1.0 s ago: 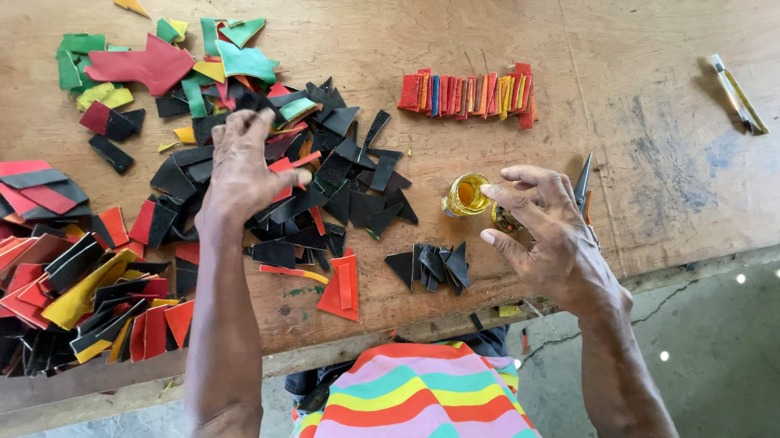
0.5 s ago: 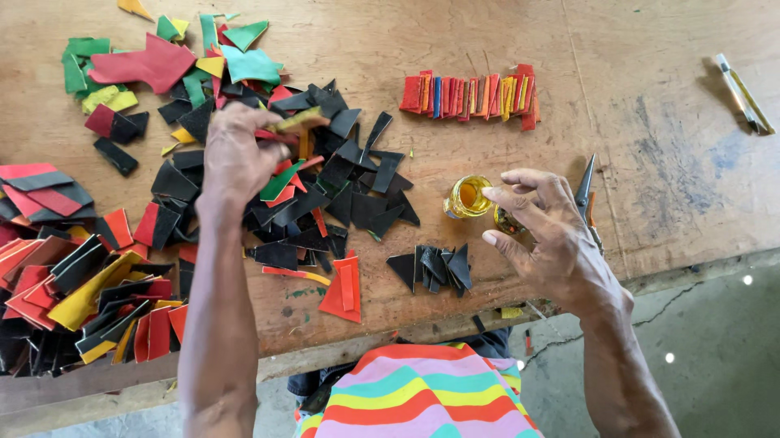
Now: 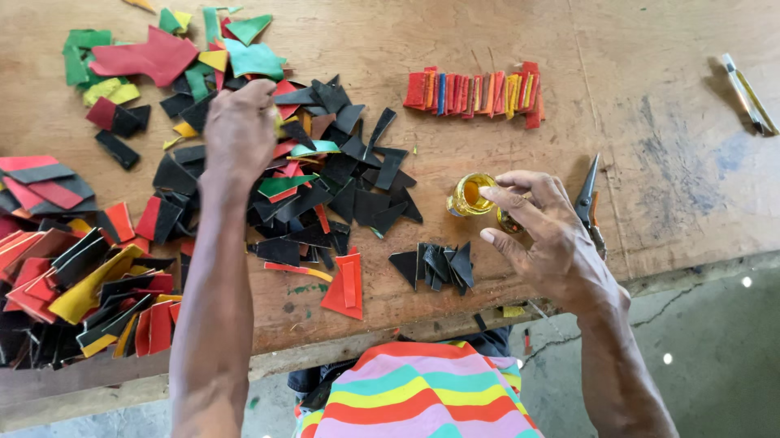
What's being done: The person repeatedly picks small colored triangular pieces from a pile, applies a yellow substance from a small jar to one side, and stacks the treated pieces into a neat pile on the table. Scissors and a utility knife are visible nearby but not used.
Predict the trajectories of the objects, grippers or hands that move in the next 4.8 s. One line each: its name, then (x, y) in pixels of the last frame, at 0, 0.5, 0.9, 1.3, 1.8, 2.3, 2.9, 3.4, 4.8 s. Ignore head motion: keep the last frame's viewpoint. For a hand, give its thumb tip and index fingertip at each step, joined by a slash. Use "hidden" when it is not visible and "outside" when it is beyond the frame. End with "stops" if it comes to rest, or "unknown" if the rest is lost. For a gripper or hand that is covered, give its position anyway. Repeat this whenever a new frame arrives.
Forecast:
red four-sided piece: hidden (255, 97) (299, 136) (225, 111) stops
narrow red-orange rectangular strip: hidden hidden hidden hidden hidden hidden (294, 143) (369, 178) (430, 223)
left hand: (271, 105)/(273, 87) (247, 99)/(244, 90) (282, 141)/(282, 123) (209, 121)/(173, 96) (257, 174)/(253, 151) (272, 160)/(274, 141) (293, 163)/(272, 137) (368, 203)/(372, 175) (420, 227)/(425, 201)
right hand: (486, 239)/(484, 191) (486, 237)/(486, 190) (484, 239)/(483, 189) (486, 240)/(484, 192) (474, 237)/(470, 190) (479, 236)/(476, 187) (487, 236)/(484, 189) (488, 237)/(487, 194) (449, 286)/(452, 203)

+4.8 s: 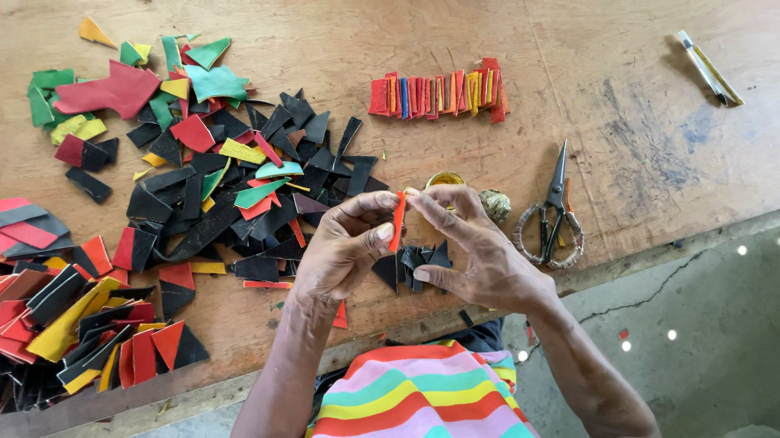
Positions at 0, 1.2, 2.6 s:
narrow red-orange rectangular strip: (397, 221) (405, 237) (381, 223)
left hand: (387, 226)/(390, 201) (405, 243)/(402, 210) (376, 221)/(375, 194)
right hand: (420, 283)/(412, 200) (433, 230)/(457, 163) (417, 248)/(391, 221)

